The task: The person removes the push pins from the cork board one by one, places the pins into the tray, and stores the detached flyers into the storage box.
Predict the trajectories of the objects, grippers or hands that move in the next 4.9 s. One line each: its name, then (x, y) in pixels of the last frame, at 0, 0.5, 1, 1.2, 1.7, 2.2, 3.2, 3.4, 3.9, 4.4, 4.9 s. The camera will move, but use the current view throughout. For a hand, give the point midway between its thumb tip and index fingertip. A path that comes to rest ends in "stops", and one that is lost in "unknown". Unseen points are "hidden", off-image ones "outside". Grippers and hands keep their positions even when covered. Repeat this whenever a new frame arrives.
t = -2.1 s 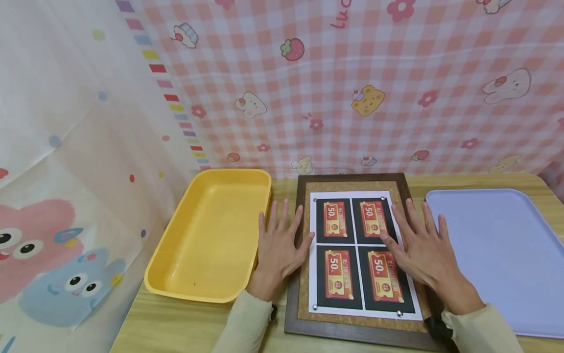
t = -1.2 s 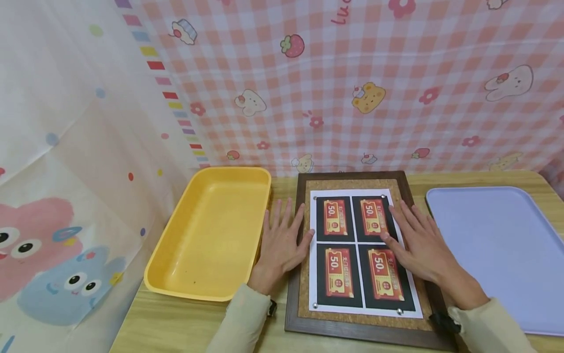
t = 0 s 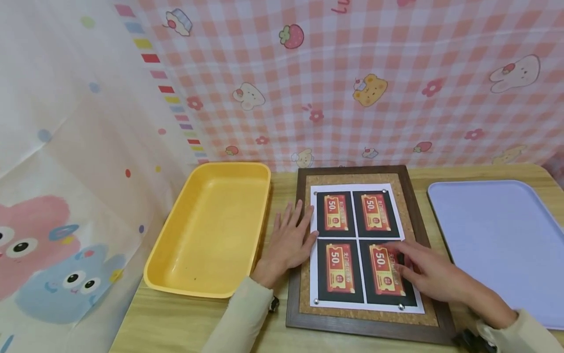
right hand: (381, 252) (384, 274) (385, 288) (386, 293) (392, 299) stops

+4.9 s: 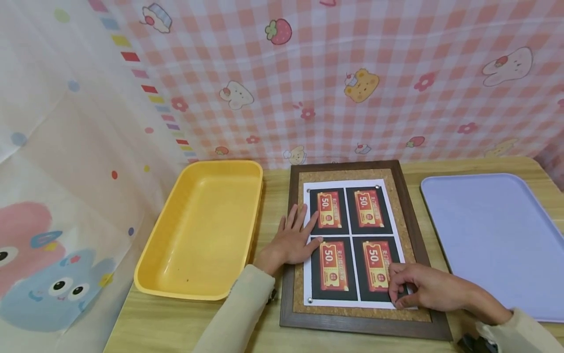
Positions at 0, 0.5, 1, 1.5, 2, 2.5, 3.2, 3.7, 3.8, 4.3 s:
silver push pin: (394, 303) (393, 303) (393, 302) (395, 303) (395, 303) (397, 302) (393, 293) (392, 287) (394, 282) (412, 242)
right hand: (388, 299) (387, 300) (388, 299) (387, 298) (388, 299) (390, 297) (389, 285) (389, 279) (390, 275) (406, 240)

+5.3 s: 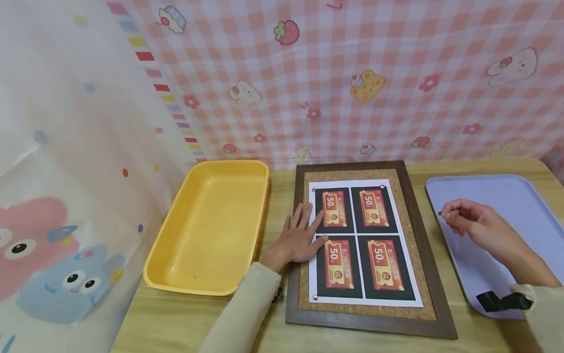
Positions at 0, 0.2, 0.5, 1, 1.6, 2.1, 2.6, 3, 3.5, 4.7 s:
silver push pin: (440, 213) (444, 212) (445, 209) (446, 206) (452, 214) (453, 221) (452, 223) (452, 222) stops
right hand: (435, 213) (438, 212) (439, 209) (441, 206) (445, 213) (446, 218) (446, 219) (446, 218) (440, 212) (350, 245)

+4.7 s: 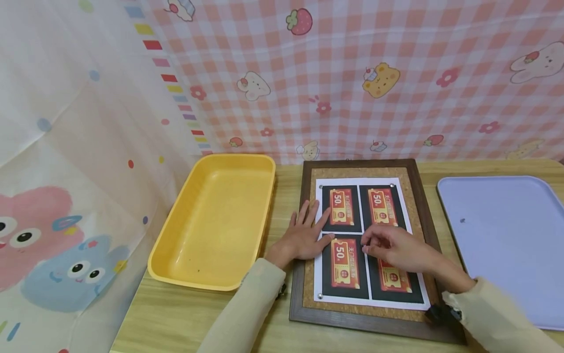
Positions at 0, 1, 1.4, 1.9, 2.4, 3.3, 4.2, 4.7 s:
right hand: (357, 244) (328, 278) (320, 290) stops

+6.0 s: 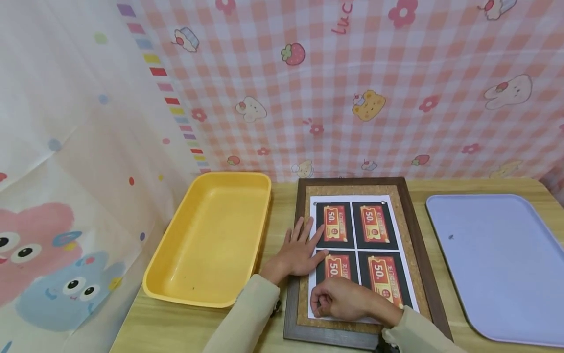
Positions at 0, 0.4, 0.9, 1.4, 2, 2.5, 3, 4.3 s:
silver push pin: (315, 312) (315, 313) (318, 315) (319, 312) (322, 304) (334, 289) (353, 270) (410, 227)
right hand: (313, 308) (313, 308) (315, 309) (314, 304) (317, 299) (330, 283) (347, 265) (404, 225)

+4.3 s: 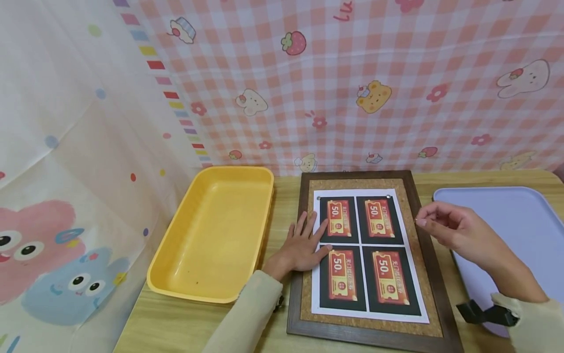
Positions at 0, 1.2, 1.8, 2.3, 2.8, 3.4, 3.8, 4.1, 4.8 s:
silver push pin: (416, 222) (453, 211) (463, 215) (467, 220) (466, 224) stops
right hand: (410, 220) (446, 209) (454, 212) (458, 218) stops

